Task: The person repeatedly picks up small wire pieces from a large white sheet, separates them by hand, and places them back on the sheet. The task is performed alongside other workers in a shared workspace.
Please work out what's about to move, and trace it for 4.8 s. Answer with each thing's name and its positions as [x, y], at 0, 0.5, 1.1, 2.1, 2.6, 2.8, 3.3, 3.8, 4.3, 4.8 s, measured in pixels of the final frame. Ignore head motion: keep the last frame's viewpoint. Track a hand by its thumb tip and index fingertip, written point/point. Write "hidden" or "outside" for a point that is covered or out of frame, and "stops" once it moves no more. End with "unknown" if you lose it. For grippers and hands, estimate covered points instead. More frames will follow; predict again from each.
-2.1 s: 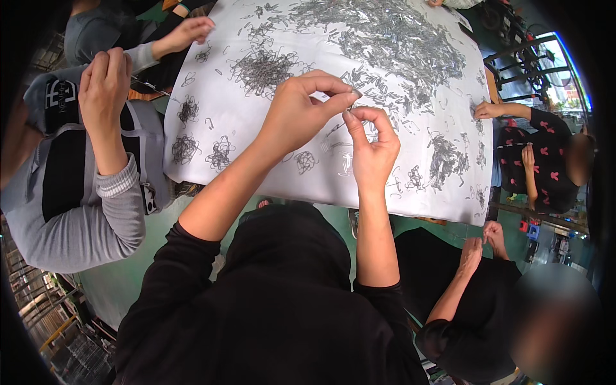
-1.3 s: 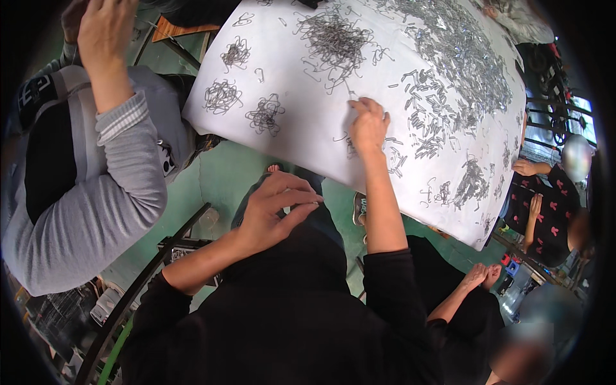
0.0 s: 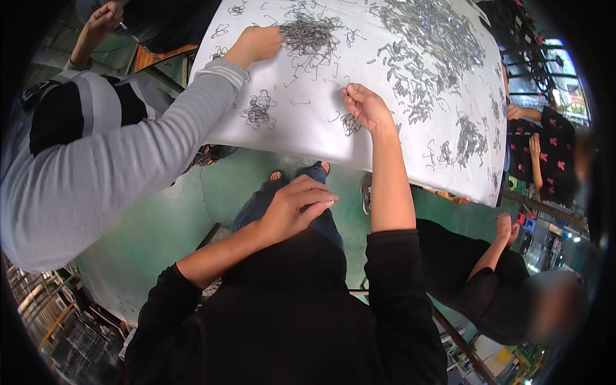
chain of linked wire hooks and metal clips: [333, 202] [357, 203] [385, 204] [397, 214] [386, 205] [374, 198] [339, 186] [335, 183] [357, 194] [388, 201]
small wire hook: [346, 83] [370, 204] hidden hidden hidden hidden hidden hidden hidden hidden
small wire hook: [300, 103] [300, 103] [300, 103] [300, 103] [300, 103] [300, 103] [300, 103] [295, 106] [374, 200] hidden
left hand: [327, 206]/[334, 197] [348, 206]/[359, 200] [379, 176]/[389, 165] [378, 129]/[381, 127] [389, 171]/[393, 164] [384, 190]/[387, 187] [346, 190]/[351, 184] [328, 187]/[333, 181] [351, 196]/[356, 190] [380, 200]/[386, 195]
right hand: [348, 86]/[344, 88] [371, 208]/[372, 207] [392, 215]/[396, 217] [395, 214]/[398, 216] [383, 208]/[385, 209] [375, 202]/[378, 202] [358, 176]/[360, 169] [303, 105]/[305, 102] [378, 196]/[378, 191] [396, 203]/[400, 203]

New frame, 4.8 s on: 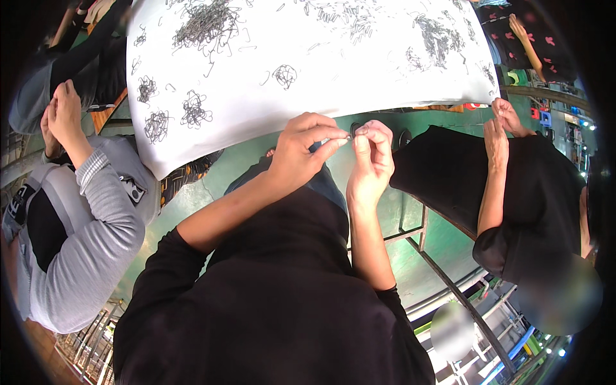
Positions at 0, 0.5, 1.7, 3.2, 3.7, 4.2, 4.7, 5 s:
chain of linked wire hooks and metal clips: [346, 138] [348, 128] [307, 122] [354, 123] [344, 128] [325, 138] [315, 139] [315, 131]
left hand: [339, 140]/[342, 132] [334, 82]/[332, 79] [299, 127]/[301, 120] [337, 56]/[341, 53] [335, 58]/[337, 55] [332, 55]/[335, 51] [334, 60]/[334, 55] [327, 110]/[325, 106]
right hand: [357, 136]/[360, 135] [359, 133]/[366, 131] [254, 48]/[256, 47] [359, 132]/[366, 130] [345, 134]/[351, 131] [328, 142]/[333, 139] [319, 141]/[325, 139] [319, 133]/[325, 130]

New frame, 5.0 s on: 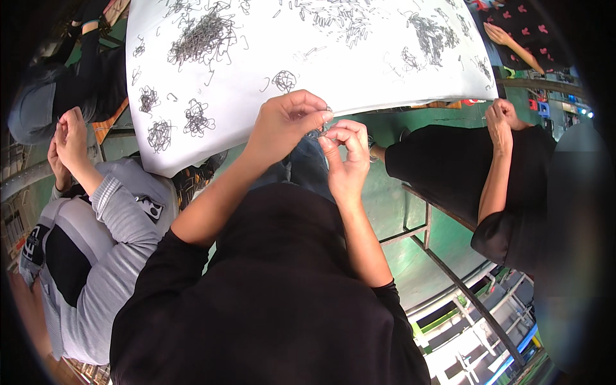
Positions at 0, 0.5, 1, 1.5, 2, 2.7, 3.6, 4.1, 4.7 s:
chain of linked wire hooks and metal clips: [317, 136] [314, 126] [306, 139] [320, 150] [339, 150] [356, 137] [320, 132] [314, 134] [310, 138]
small wire hook: hidden hidden [249, 47] [325, 98] [346, 147] hidden hidden hidden hidden
left hand: [327, 115]/[325, 111] [305, 127]/[306, 121] [305, 143]/[300, 136] [314, 153]/[315, 146] [334, 152]/[338, 142] [343, 71]/[343, 65] [321, 130]/[324, 123] [312, 144]/[312, 132] [308, 147]/[306, 136]
right hand: [320, 138]/[326, 135] [312, 131]/[316, 127] [251, 45]/[259, 43] [327, 106]/[327, 104] [349, 151]/[352, 148] [362, 147]/[368, 146] [326, 137]/[328, 131] [248, 15]/[245, 3] [271, 43]/[274, 41]

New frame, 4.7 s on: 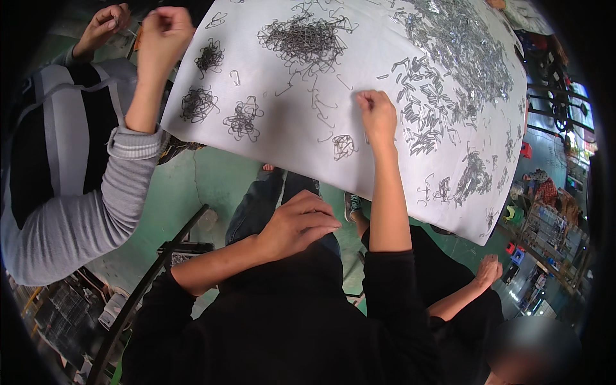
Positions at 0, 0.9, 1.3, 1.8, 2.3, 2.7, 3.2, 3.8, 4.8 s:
chain of linked wire hooks and metal clips: [338, 226] [335, 236] [356, 237] [363, 234] [350, 223] [343, 223] [329, 222] [339, 222] [374, 234]
small wire hook: [358, 93] [342, 244] hidden hidden hidden hidden hidden hidden hidden
small wire hook: hidden hidden hidden hidden [329, 141] [329, 141] [332, 144] [364, 183] hidden
left hand: [331, 230]/[337, 224] [326, 234]/[335, 232] [348, 236]/[362, 230] [385, 150]/[386, 144] [372, 194]/[371, 187] [348, 219]/[350, 210] [321, 221]/[326, 217] [332, 223]/[337, 218] [375, 163]/[381, 157]
right hand: [358, 96]/[361, 95] [346, 246]/[346, 243] [362, 242]/[366, 242] [367, 241]/[371, 242] [356, 228]/[359, 228] [341, 222]/[346, 222] [342, 151]/[343, 151] [362, 187]/[361, 184] [376, 245]/[381, 248]

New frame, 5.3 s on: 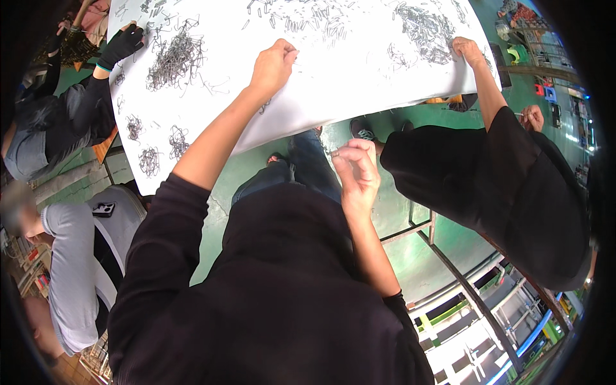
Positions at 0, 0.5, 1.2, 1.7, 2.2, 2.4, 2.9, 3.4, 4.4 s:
chain of linked wire hooks and metal clips: [327, 151] [301, 159] [274, 174] [240, 175] [284, 185] [294, 180] [319, 171] [331, 159] [299, 154]
small wire hook: hidden hidden hidden [236, 74] [252, 82] [291, 99] [328, 167] hidden hidden
left hand: [296, 55]/[294, 53] [302, 146]/[305, 140] [270, 181]/[269, 173] [272, 185]/[270, 179] [281, 188]/[279, 181] [286, 184]/[288, 178] [315, 174]/[318, 163] [300, 73]/[300, 67] [292, 151]/[296, 143]
right hand: [332, 157]/[335, 154] [305, 159]/[308, 153] [227, 89]/[231, 86] [236, 76]/[242, 73] [251, 86]/[253, 87] [293, 109]/[291, 109] [333, 172]/[333, 170] [345, 172]/[354, 172] [296, 164]/[303, 161]

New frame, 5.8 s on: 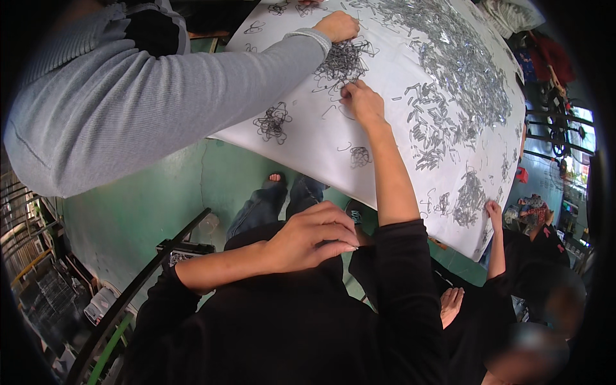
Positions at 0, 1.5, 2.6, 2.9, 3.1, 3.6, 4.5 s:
chain of linked wire hooks and metal clips: [356, 247] [349, 250] [360, 327] [335, 362] [319, 380] outside outside
small wire hook: [342, 98] [370, 133] hidden hidden hidden hidden hidden
left hand: [348, 252]/[354, 243] [339, 248]/[345, 244] [347, 322]/[369, 323] [328, 354]/[347, 361] [311, 374]/[327, 381] outside [300, 384]/outside
right hand: [345, 100]/[345, 96] [373, 147]/[372, 137] [358, 335]/[363, 334] [331, 367]/[339, 366] [317, 384]/[324, 383] outside outside

